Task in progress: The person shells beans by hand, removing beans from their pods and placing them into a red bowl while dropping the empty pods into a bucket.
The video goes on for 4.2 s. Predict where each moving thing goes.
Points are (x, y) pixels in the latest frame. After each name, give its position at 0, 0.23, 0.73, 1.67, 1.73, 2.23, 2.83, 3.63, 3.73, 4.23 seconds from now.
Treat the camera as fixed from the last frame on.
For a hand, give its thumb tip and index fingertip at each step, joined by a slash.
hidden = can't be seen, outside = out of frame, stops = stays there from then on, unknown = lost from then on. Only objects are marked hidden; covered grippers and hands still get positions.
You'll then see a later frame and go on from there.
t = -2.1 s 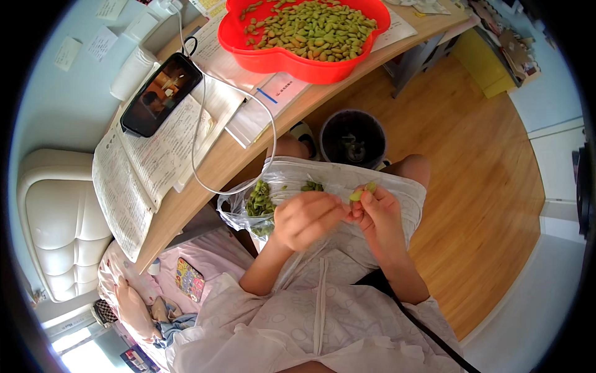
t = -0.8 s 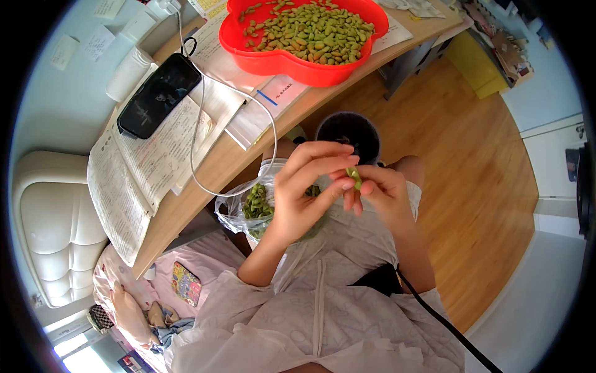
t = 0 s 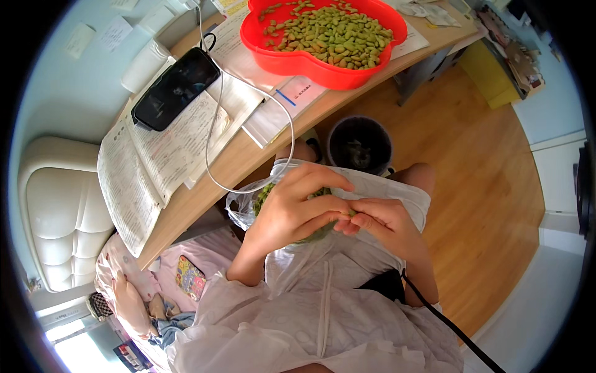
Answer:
green bean pod: (351, 213) (350, 213) (346, 228) (346, 213) (346, 213) (346, 217) (347, 215) (346, 203) (346, 201) (369, 152)
left hand: (343, 215)/(343, 202) (342, 219)/(346, 205) (331, 230)/(341, 218) (334, 216)/(340, 207) (333, 215)/(340, 208) (332, 225)/(344, 218) (333, 222)/(339, 216) (326, 217)/(340, 202) (326, 216)/(339, 203) (324, 85)/(319, 73)
right hand: (353, 212)/(340, 206) (351, 212)/(339, 209) (356, 215)/(337, 222) (347, 209)/(340, 205) (348, 207)/(341, 204) (348, 208)/(343, 210) (350, 201)/(339, 208) (354, 193)/(344, 203) (354, 191)/(344, 203) (373, 157)/(374, 146)

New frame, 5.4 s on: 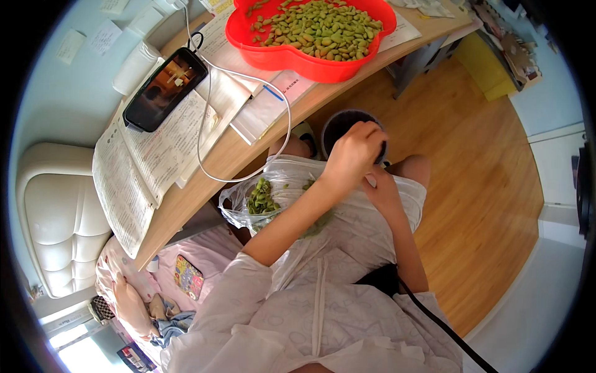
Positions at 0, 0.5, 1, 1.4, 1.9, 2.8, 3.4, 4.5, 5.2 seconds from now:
green bean pod: hidden hidden hidden (322, 192) hidden hidden hidden (341, 209) (333, 195)
left hand: (376, 141)/(378, 136) (340, 156)/(336, 153) (305, 185)/(305, 182) (318, 196)/(316, 187) (345, 216)/(352, 197) (357, 222)/(365, 211) (352, 207)/(365, 202) (348, 211)/(353, 199) (340, 201)/(339, 190)
right hand: (359, 174)/(359, 165) (354, 180)/(352, 173) (347, 183)/(342, 174) (332, 194)/(330, 180) (338, 212)/(335, 207) (346, 226)/(346, 216) (343, 216)/(344, 204) (344, 205)/(340, 199) (333, 205)/(335, 193)

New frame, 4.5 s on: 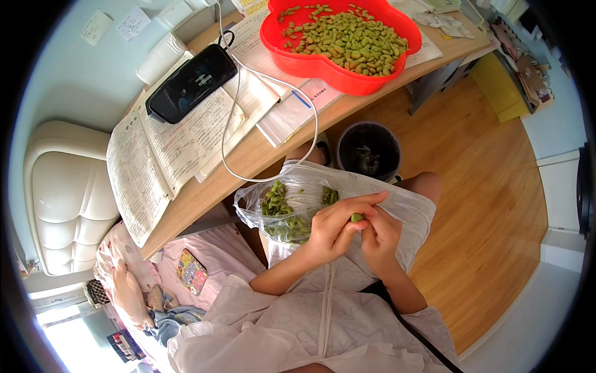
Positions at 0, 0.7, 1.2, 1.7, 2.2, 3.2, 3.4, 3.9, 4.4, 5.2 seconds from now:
green bean pod: (357, 217) (350, 203) (364, 210) (355, 208) (349, 207) (352, 211) (351, 207) (355, 216) stops
left hand: (365, 219)/(369, 208) (357, 210)/(356, 198) (362, 214)/(359, 203) (360, 212)/(358, 201) (353, 215)/(356, 192) (352, 219)/(354, 205) (351, 215)/(354, 197) (351, 218)/(356, 207) (354, 219)/(356, 211) (353, 217)/(356, 206)
right hand: (359, 214)/(356, 207) (349, 212)/(352, 202) (358, 217)/(361, 195) (361, 205)/(358, 195) (355, 213)/(352, 202) (348, 218)/(350, 209) (348, 213)/(349, 204) (349, 220)/(354, 210) (350, 222)/(351, 214) (357, 220)/(351, 212)

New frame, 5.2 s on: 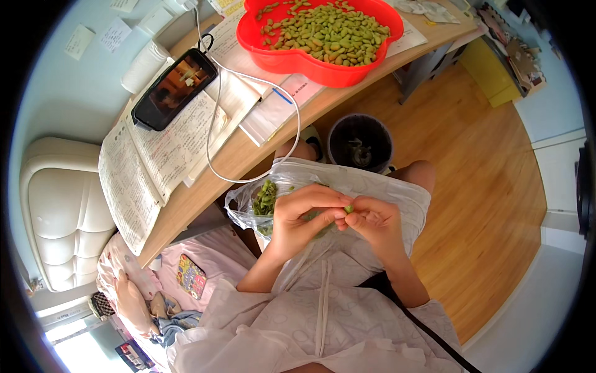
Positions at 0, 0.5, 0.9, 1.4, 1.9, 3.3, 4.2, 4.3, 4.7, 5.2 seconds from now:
green bean pod: (348, 209) (344, 210) (343, 210) (343, 215) (341, 215) (350, 222) (347, 220) stops
left hand: (342, 212)/(344, 200) (333, 215)/(336, 205) (333, 213)/(334, 205) (336, 212)/(336, 206) (325, 217)/(334, 207) (333, 220)/(341, 207) (324, 222)/(337, 209) stops

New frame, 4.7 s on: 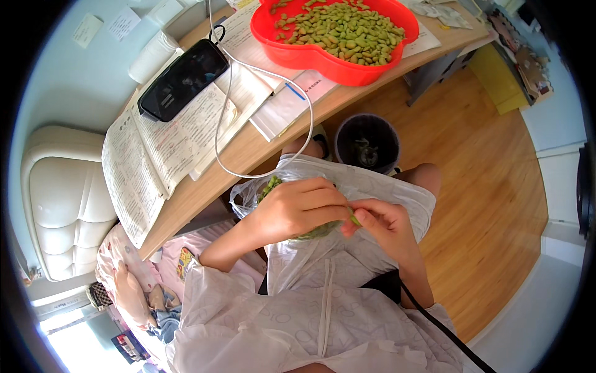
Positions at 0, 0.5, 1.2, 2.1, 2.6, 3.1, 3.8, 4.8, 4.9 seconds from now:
green bean pod: (354, 217) (355, 215) (350, 205) (351, 200) (346, 207) (347, 206) (350, 202) (353, 197) (358, 198)
left hand: (329, 220)/(346, 209) (329, 219)/(346, 206) (352, 214)/(351, 196) (346, 201)/(345, 191) (339, 208)/(342, 201) (337, 200)/(339, 196) (342, 193)/(340, 186) (335, 192)/(342, 179) (330, 191)/(340, 179)
right hand: (357, 213)/(345, 207) (361, 212)/(346, 204) (352, 214)/(350, 201) (352, 205)/(352, 193) (346, 215)/(347, 210) (350, 211)/(350, 196) (347, 205)/(353, 195) (352, 200)/(357, 195) (353, 199)/(357, 194)

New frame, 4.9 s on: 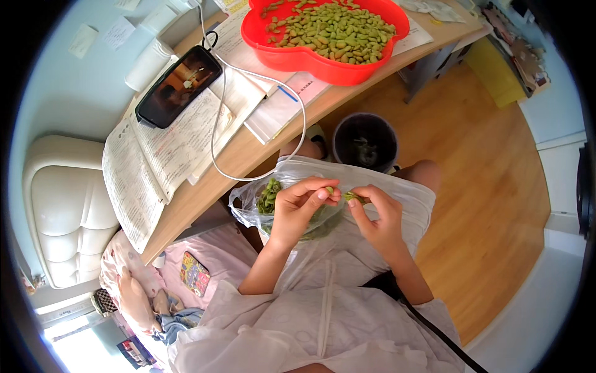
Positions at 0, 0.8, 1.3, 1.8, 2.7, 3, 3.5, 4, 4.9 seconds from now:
green bean pod: (355, 197) (362, 210) (362, 217) (362, 220) (374, 223) (364, 222) (366, 224) (396, 132) (377, 157)
shelled green bean: (330, 190) (335, 196) (352, 204) (353, 204) (354, 197) (357, 199) (357, 198) hidden hidden
left hand: (327, 191)/(336, 178) (330, 195)/(335, 186) (346, 207)/(347, 196) (347, 207)/(348, 196) (347, 200)/(347, 189) (350, 204)/(350, 194) (350, 202)/(349, 191) (313, 45)/(310, 33) (373, 156)/(373, 141)
right hand: (350, 199)/(354, 193) (356, 209)/(365, 196) (355, 211)/(365, 204) (353, 212)/(366, 207) (361, 211)/(376, 207) (357, 206)/(369, 204) (361, 209)/(371, 207) (395, 137)/(399, 130) (377, 161)/(379, 146)

